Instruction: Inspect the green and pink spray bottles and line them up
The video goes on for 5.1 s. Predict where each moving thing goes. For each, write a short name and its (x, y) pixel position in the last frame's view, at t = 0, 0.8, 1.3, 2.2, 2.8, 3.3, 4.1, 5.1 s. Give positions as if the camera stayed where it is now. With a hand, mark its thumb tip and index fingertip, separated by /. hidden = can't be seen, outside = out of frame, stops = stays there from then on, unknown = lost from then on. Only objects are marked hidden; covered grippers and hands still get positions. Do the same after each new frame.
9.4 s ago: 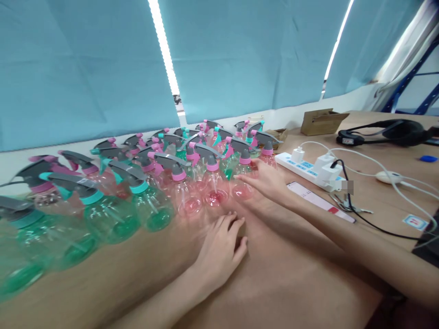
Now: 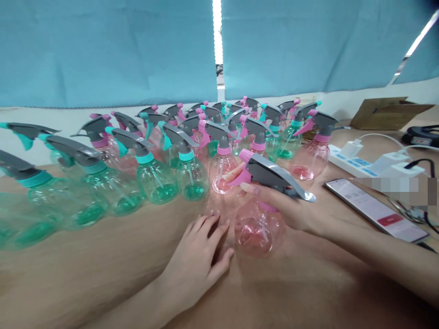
pink spray bottle with grey head: (261, 215) (261, 215) (261, 215) (265, 216) (264, 212) (268, 212) (276, 213) (300, 182)

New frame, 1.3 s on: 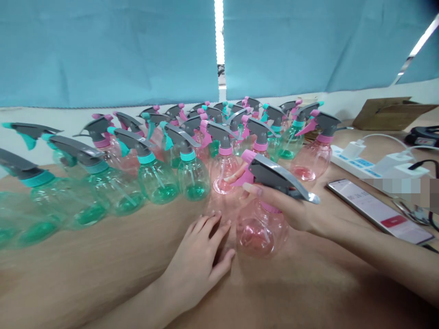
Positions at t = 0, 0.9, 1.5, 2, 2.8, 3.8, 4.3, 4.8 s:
pink spray bottle with grey head: (263, 216) (267, 217) (266, 213) (269, 214) (276, 215) (300, 183) (306, 175) (289, 154)
left hand: (230, 249)/(232, 228) (230, 250)/(232, 226) (229, 250)/(232, 226) (229, 249)/(232, 226) (229, 248)/(232, 226) (234, 241)/(234, 222) (259, 236)/(261, 219) (280, 231)/(279, 214)
right hand: (246, 188)/(251, 189) (250, 186)/(264, 197) (242, 192)/(244, 188) unknown

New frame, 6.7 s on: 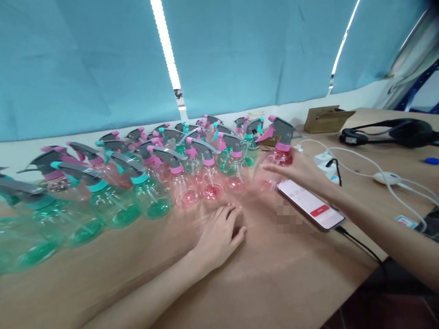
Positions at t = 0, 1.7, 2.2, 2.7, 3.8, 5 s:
pink spray bottle with grey head: (278, 160) (124, 278) (127, 272) (130, 266) (149, 258) hidden
left hand: (243, 228)/(244, 212) (156, 313)/(148, 261) (158, 293)/(157, 259) stops
right hand: (266, 167)/(273, 158) (85, 278)/(101, 283) unknown

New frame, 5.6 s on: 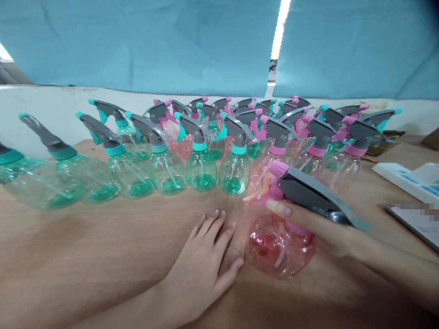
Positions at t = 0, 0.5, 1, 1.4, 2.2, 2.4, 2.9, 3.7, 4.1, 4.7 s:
right hand: (261, 203)/(255, 215) (264, 203)/(263, 218) (264, 207)/(262, 216) (263, 208)/(269, 218) unknown

